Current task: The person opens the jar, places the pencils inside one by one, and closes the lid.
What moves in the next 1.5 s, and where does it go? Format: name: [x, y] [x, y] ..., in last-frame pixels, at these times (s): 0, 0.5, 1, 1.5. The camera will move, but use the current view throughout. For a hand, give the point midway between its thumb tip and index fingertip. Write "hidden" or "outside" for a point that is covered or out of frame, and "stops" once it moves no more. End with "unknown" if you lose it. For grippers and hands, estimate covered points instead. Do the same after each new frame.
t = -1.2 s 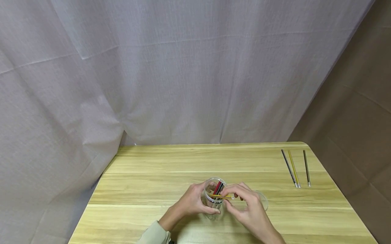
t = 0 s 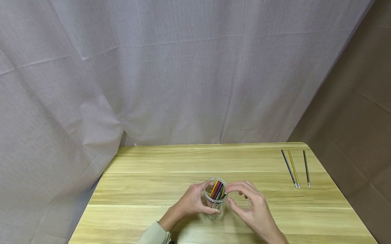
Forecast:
right hand: [234, 195] [258, 177] [285, 158] [290, 151]

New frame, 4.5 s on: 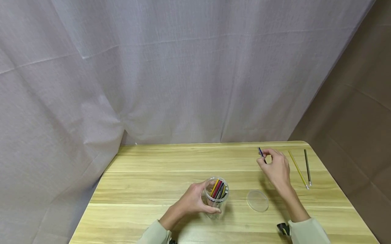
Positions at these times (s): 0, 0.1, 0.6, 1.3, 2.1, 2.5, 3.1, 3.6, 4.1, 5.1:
dark blue pencil: [264, 158] [263, 157] [260, 169] [246, 173] [223, 181] [218, 184] [216, 189] [214, 194] [211, 198] hidden
right hand: [268, 156] [267, 156] [263, 157] [258, 166] [233, 175] [229, 179] [223, 186] [220, 189] [219, 192] [226, 195]

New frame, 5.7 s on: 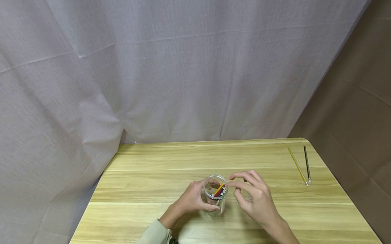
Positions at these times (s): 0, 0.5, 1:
right hand: [239, 185] [268, 166] [290, 153]

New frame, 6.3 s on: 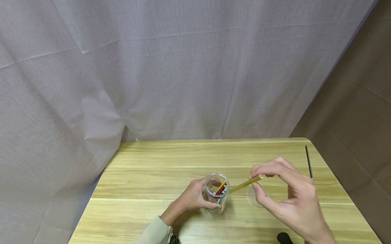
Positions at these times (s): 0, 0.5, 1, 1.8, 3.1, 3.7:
yellow pencil: [246, 184] [228, 184] [220, 188] [219, 194] hidden hidden
right hand: [258, 179] [241, 183] [232, 189] [226, 193] [270, 161] [300, 142]

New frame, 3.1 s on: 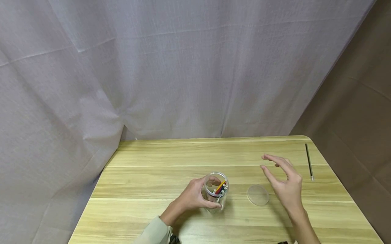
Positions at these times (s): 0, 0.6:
right hand: [270, 160] [301, 141]

